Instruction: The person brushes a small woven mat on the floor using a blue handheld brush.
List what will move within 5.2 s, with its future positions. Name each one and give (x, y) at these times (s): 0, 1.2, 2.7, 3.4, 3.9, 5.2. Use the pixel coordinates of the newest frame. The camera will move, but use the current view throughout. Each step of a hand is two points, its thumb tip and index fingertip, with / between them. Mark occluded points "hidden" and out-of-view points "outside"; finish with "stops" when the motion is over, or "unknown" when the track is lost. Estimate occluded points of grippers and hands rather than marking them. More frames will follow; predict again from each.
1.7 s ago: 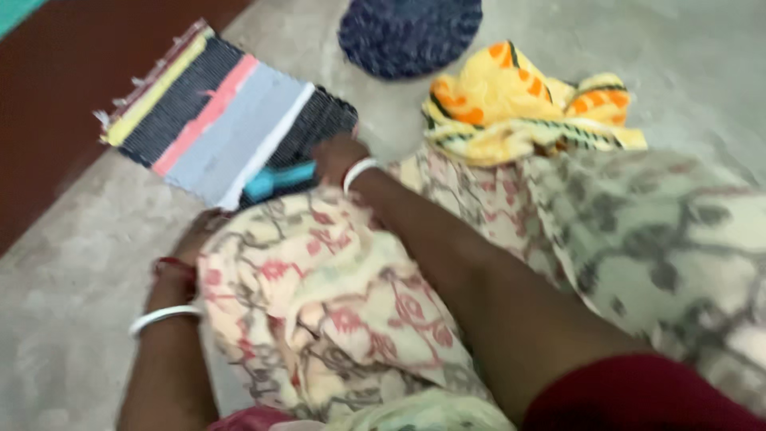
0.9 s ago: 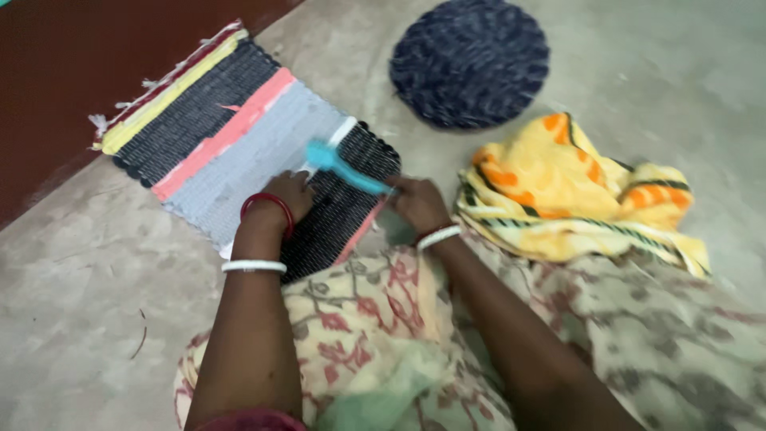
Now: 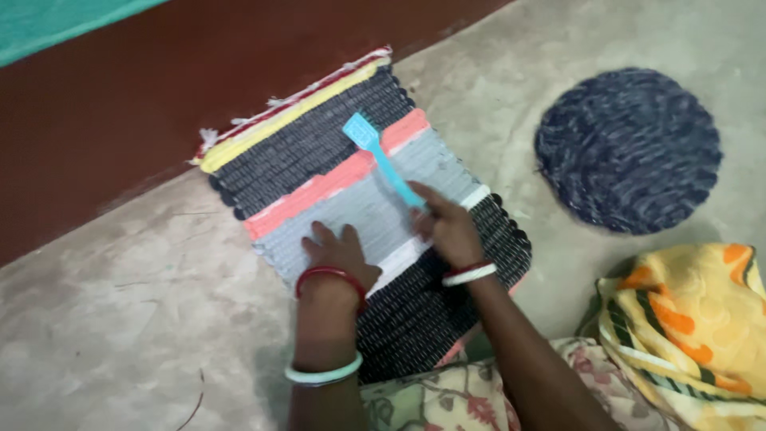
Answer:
blue handheld brush: (382, 159) (314, 160) (389, 304) (506, 259) (476, 217) (343, 176)
left hand: (374, 270)/(340, 227) (342, 235)/(334, 232) (329, 242)/(315, 225) (326, 244)/(318, 227) (328, 242)/(316, 220) (332, 243)/(320, 217)
right hand: (419, 213)/(415, 190) (355, 174)/(349, 176) (448, 312)/(439, 310) (547, 283)/(536, 282) (515, 239)/(509, 242) (362, 211)/(366, 203)

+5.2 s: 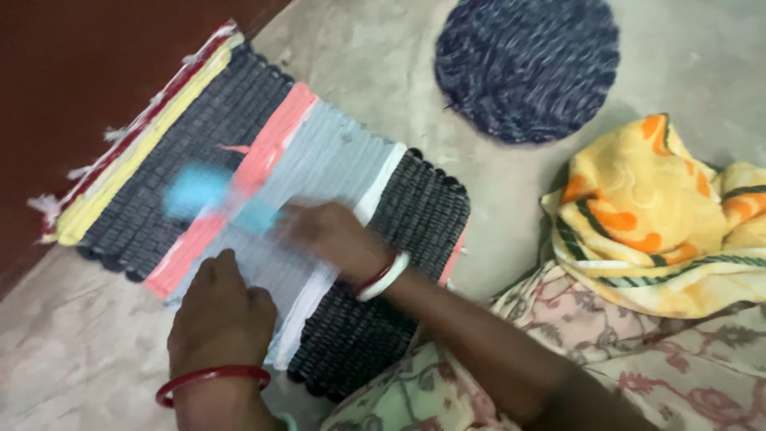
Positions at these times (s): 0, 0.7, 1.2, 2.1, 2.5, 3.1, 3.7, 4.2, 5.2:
blue handheld brush: (233, 207) (189, 257) (156, 252) (357, 180) (381, 160) (417, 158) (380, 247) (389, 232) (292, 288)
left hand: (254, 290)/(227, 258) (261, 296)/(239, 282) (255, 306)/(227, 279) (267, 292)/(245, 280) (247, 301)/(235, 287) (243, 299)/(229, 280) (241, 285)/(214, 255) (249, 280)/(210, 256) (249, 263)/(210, 244)
right hand: (277, 242)/(278, 229) (251, 267)/(239, 254) (230, 256)/(221, 244) (383, 223)/(378, 206) (407, 197)/(405, 190) (445, 199)/(439, 187) (436, 251)/(421, 241) (443, 246)/(428, 232) (343, 293)/(339, 279)

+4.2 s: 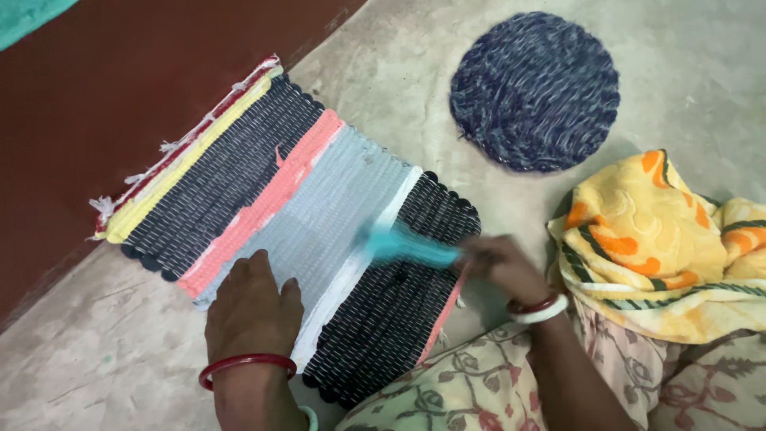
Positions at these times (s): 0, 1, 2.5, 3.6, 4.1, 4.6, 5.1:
blue handheld brush: (416, 249) (328, 294) (334, 105) (389, 217) (444, 189) (434, 187) (422, 192)
left hand: (292, 282)/(258, 258) (295, 265)/(261, 246) (311, 278)/(268, 244) (307, 281)/(263, 244) (309, 281)/(265, 241) (308, 282)/(262, 247) (235, 241)/(231, 221)
right hand: (468, 265)/(454, 251) (374, 302)/(370, 288) (348, 149)/(355, 141) (420, 256)/(419, 243) (464, 224)/(464, 218) (459, 218)/(459, 216) (439, 225)/(438, 219)

